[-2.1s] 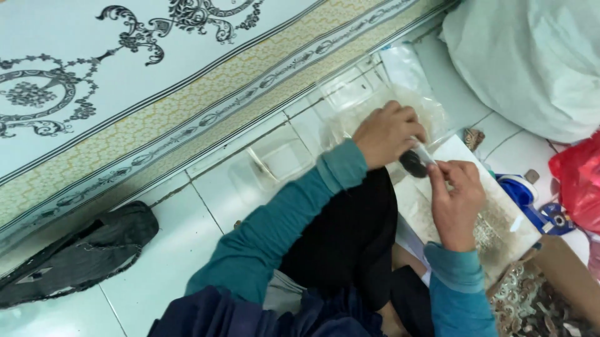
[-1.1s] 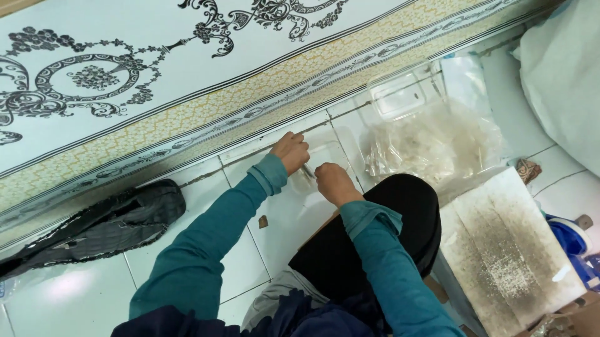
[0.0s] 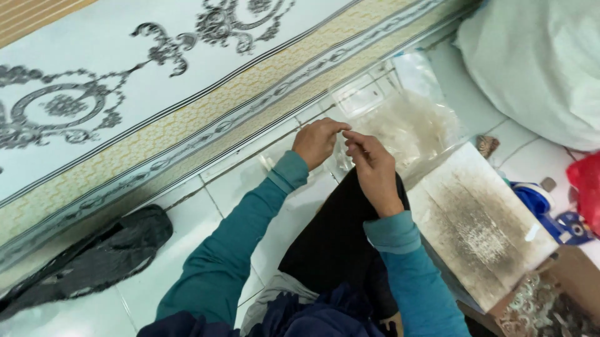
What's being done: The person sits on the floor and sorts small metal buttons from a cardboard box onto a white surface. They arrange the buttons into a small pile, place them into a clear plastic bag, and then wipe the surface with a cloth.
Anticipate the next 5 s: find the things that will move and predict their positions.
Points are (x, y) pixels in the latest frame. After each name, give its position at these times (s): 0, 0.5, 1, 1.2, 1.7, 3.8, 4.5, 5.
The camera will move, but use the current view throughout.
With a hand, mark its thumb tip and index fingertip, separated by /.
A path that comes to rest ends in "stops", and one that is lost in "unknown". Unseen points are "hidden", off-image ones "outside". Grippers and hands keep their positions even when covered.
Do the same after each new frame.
white and teal cloth: (487, 146) (487, 146) (487, 146) (487, 146) (485, 149) (492, 253) (485, 249) (515, 283)
left hand: (334, 134)/(349, 128) (511, 248)/(530, 249) (517, 202)/(509, 192) (536, 197)/(514, 191) (533, 187)/(505, 186) outside/(586, 299) outside/(566, 320) (558, 306)/outside
right hand: (352, 145)/(345, 131) (519, 258)/(518, 248) (504, 245)/(507, 239) (507, 245)/(508, 240) (518, 246)/(516, 240) (587, 313)/(551, 270) (591, 313)/(585, 280) (519, 281)/(528, 259)

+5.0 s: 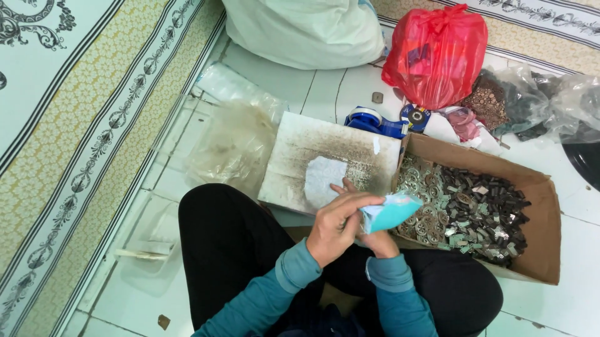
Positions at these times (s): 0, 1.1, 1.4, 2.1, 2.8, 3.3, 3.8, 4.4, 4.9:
white and teal cloth: (361, 201) (357, 224) (339, 193) (346, 192) (345, 205) (332, 196) (345, 194) (339, 206) (344, 210)
left hand: (359, 208)/(381, 198) (335, 241)/(360, 233) (336, 175)/(341, 189) (335, 174)/(336, 159) (336, 190)/(348, 190) (326, 190)/(330, 178) (351, 212)/(339, 183) (326, 168)/(322, 150) (339, 176)/(337, 159)
right hand: (362, 197)/(356, 176) (387, 190)/(386, 177) (337, 209)/(333, 189) (339, 208)/(335, 188) (333, 215)/(332, 195) (333, 211)/(331, 200) (337, 206)/(335, 192) (336, 220)/(325, 204) (342, 211)/(332, 198)

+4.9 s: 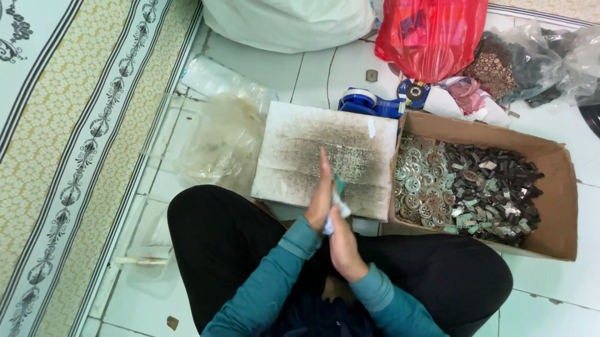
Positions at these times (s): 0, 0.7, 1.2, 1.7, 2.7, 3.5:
white and teal cloth: (337, 202) (362, 178) (347, 183) (378, 180) (319, 172) (349, 165)
left hand: (328, 167)/(328, 149) (323, 181)/(359, 187) (315, 173)/(355, 182) (314, 177)/(345, 174) (304, 172)/(304, 162) (338, 155)/(338, 162)
right hand: (335, 203)/(325, 190) (356, 172)/(345, 175) (343, 177)/(345, 171) (381, 163)/(368, 170) (414, 182)/(370, 158) (371, 186)/(347, 169)

